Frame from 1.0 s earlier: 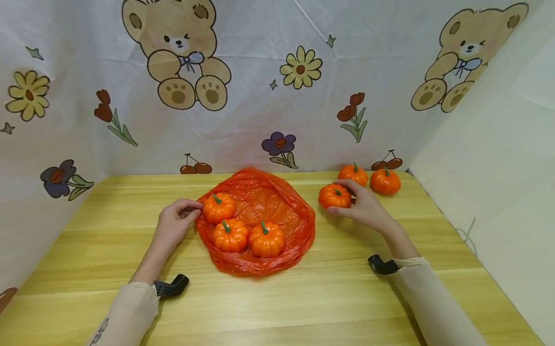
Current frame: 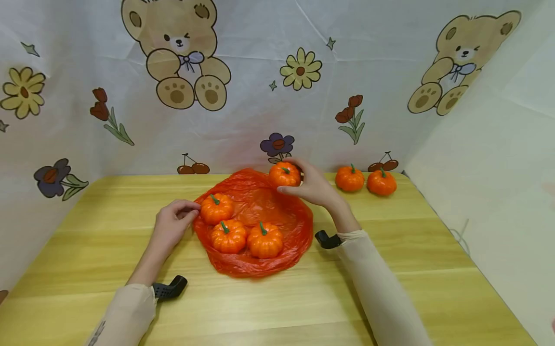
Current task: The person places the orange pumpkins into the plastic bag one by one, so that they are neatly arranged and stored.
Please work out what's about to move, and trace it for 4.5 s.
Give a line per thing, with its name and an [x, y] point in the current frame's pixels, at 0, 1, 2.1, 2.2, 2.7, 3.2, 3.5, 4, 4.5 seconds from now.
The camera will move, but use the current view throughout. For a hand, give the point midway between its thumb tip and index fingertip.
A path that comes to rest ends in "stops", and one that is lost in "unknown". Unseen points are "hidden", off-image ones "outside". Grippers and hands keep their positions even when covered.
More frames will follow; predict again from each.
small orange pumpkin: [284, 176] [244, 179] [238, 188] stops
right hand: [283, 175] [242, 179] [242, 189] [242, 189] [259, 178] [293, 165] [316, 163] [349, 162] [387, 166]

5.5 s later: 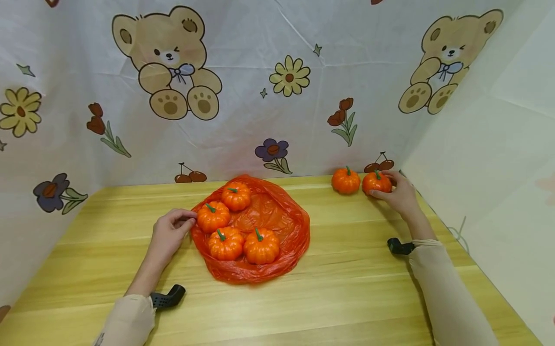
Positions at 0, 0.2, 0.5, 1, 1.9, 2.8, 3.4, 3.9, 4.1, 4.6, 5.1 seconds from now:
small orange pumpkin: [377, 185] [376, 185] [377, 185] [378, 175] [341, 176] [279, 197] [253, 209] [249, 213] stops
right hand: [381, 181] [381, 182] [382, 182] [383, 172] [345, 176] [281, 197] [255, 209] [250, 212] [250, 212] [252, 210] [267, 193]

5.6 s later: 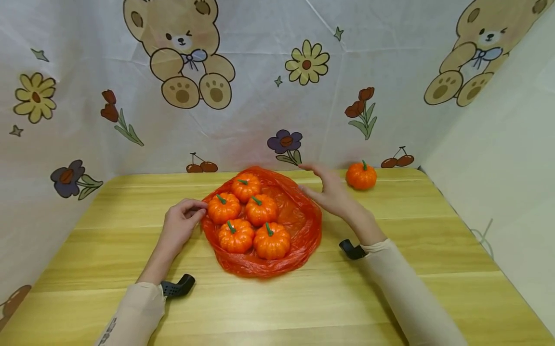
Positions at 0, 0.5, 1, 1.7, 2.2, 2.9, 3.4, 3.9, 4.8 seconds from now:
small orange pumpkin: [362, 176] [362, 176] [362, 176] [362, 176] [362, 176] [362, 175] [359, 176] [360, 174] [342, 174]
right hand: [303, 177] [328, 166] [349, 161] [376, 160] [374, 164] [366, 174] [366, 175] [365, 174] [348, 174]

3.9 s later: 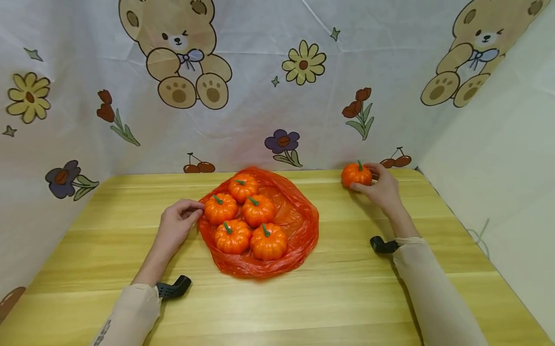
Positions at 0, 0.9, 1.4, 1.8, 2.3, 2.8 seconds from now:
small orange pumpkin: [356, 175] [338, 175] [327, 175] [312, 182] [291, 191] [280, 197]
right hand: [362, 175] [345, 174] [335, 175] [320, 181] [298, 189] [287, 195]

